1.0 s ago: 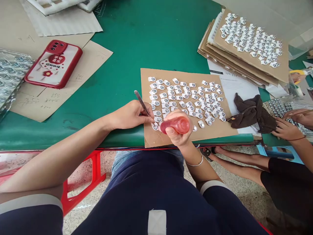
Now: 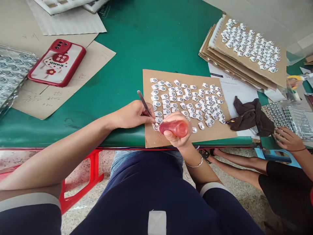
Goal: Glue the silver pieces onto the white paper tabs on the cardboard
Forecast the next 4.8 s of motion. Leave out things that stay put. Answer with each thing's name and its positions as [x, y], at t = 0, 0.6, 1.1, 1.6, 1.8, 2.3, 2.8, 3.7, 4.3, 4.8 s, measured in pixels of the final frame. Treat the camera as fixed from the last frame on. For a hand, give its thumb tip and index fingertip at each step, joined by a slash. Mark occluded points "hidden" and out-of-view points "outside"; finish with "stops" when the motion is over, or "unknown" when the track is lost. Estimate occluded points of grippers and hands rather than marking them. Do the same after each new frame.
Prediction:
red glue squeeze bottle: [175, 129] [204, 113] [200, 111] [191, 113] [188, 113] [183, 113] [184, 113] [186, 113] stops
metal tweezers: [146, 107] [144, 106] [148, 130] [150, 139] [155, 154] [159, 159] [158, 159] [157, 158] stops
left hand: [156, 122]/[154, 120] [156, 119]/[154, 118] [160, 131]/[166, 127] [160, 134]/[166, 132] [160, 138]/[166, 138] stops
right hand: [163, 134]/[168, 122] [217, 111]/[197, 105] [204, 107]/[195, 103] unknown

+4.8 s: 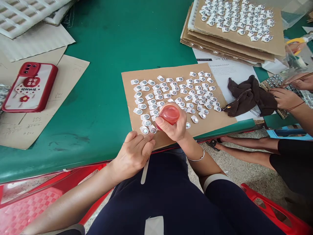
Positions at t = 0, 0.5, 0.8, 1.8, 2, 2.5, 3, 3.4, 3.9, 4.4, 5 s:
red glue squeeze bottle: [168, 116] [176, 113] [171, 116] [175, 124] [176, 126] [171, 127] [169, 127] [170, 126] [171, 126] [173, 126] [174, 124]
metal tweezers: [146, 166] [147, 166] [147, 167] [138, 148] [139, 127] [138, 117] [137, 117] stops
left hand: [150, 145]/[154, 145] [150, 145]/[154, 145] [150, 145]/[153, 145] [149, 139]/[153, 139] [150, 131]/[150, 132] [150, 128]/[150, 127] stops
right hand: [155, 119]/[162, 114] [167, 112]/[165, 110] [160, 118]/[163, 113] unknown

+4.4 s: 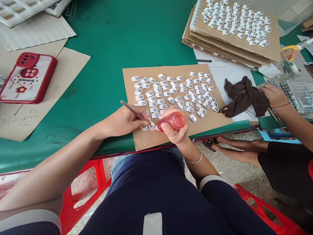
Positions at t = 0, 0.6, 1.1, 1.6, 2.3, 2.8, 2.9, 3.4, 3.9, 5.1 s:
red glue squeeze bottle: [172, 121] [174, 120] [177, 119] [172, 121] [207, 104] [208, 94] [207, 92] [193, 79] [177, 93] [157, 104]
metal tweezers: [135, 113] [135, 113] [135, 113] [135, 113] [96, 114] [113, 145] [120, 144] [125, 144] [135, 141] [148, 155]
left hand: [149, 124]/[150, 123] [149, 125]/[149, 124] [149, 124]/[150, 123] [148, 124]/[150, 123] [129, 122]/[124, 120] [135, 146]/[133, 144] [139, 146]/[138, 145] [139, 133]/[143, 130] [143, 130]/[148, 126] [148, 134]/[150, 134]
right hand: [160, 125]/[164, 119] [163, 121]/[166, 116] [168, 120]/[170, 115] [161, 123]/[165, 117] [224, 96]/[204, 98] [227, 88]/[209, 85] [221, 86]/[205, 82] [195, 72]/[185, 74] [175, 87]/[172, 88] [144, 106]/[150, 105]

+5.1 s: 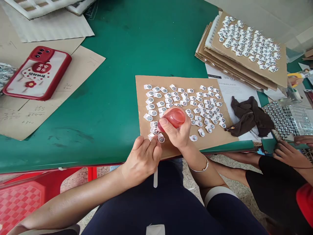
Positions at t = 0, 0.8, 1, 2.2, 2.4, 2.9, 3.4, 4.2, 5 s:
red glue squeeze bottle: [173, 119] [173, 118] [173, 118] [175, 116] [176, 116] [177, 116] [182, 120] [184, 131] [184, 133]
metal tweezers: [156, 170] [155, 169] [155, 169] [155, 169] [155, 169] [152, 167] [144, 134] [141, 124] [140, 122]
left hand: [157, 146]/[159, 146] [156, 146]/[159, 145] [156, 147]/[159, 145] [156, 147]/[161, 145] [155, 147]/[161, 145] [154, 146]/[160, 144] [153, 132]/[155, 135] [154, 130]/[154, 131] [154, 130]/[153, 130]
right hand: [160, 119]/[165, 118] [160, 118]/[165, 117] [161, 117]/[166, 116] [163, 115]/[169, 114] [164, 115]/[170, 114] [165, 116]/[171, 114] [167, 121]/[175, 117] [174, 128]/[179, 126] [173, 131]/[179, 127]

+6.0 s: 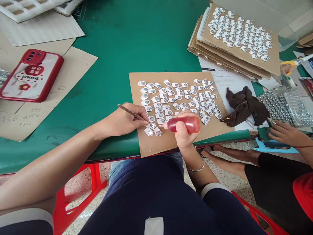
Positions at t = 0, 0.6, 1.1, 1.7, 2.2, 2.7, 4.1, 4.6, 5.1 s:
red glue squeeze bottle: [183, 125] [177, 123] [176, 123] [174, 123] [188, 114] [202, 80] [180, 96] [172, 100] [174, 100]
metal tweezers: [134, 114] [133, 115] [133, 114] [134, 114] [133, 113] [148, 126] [159, 152] stops
left hand: [149, 123]/[148, 123] [148, 124]/[147, 123] [149, 123]/[148, 123] [149, 123]/[148, 123] [149, 122]/[148, 122] [162, 120]/[164, 120] [165, 133]/[165, 134] stops
right hand: [176, 122]/[178, 119] [168, 121]/[172, 119] [166, 123]/[171, 119] [163, 123]/[167, 119] [191, 109]/[184, 109] [206, 67]/[194, 76] [168, 99]/[173, 96] [159, 105]/[166, 101] [160, 105]/[166, 100]

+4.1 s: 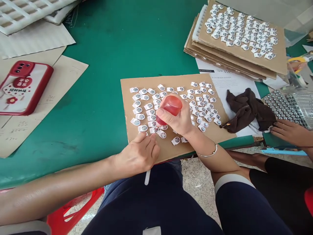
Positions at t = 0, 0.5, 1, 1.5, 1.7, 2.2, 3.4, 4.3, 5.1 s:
red glue squeeze bottle: [169, 108] [162, 112] [163, 111] [163, 111] [164, 110] [165, 109] [189, 133] [181, 130] [182, 132]
metal tweezers: [149, 168] [149, 168] [149, 168] [149, 168] [148, 168] [148, 168] [139, 148] [138, 151] [138, 151]
left hand: [157, 146]/[157, 147] [156, 147]/[157, 147] [156, 147]/[156, 147] [156, 147]/[156, 146] [157, 147]/[156, 147] [155, 147]/[154, 146] [150, 139]/[154, 141] [145, 141]/[154, 143] [146, 141]/[154, 143]
right hand: [155, 113]/[162, 108] [148, 118]/[156, 112] [148, 118]/[156, 111] [147, 117]/[158, 111] [148, 116]/[159, 111] [150, 114]/[159, 109] [178, 131]/[185, 124] [169, 129]/[176, 124] [169, 131]/[176, 126]

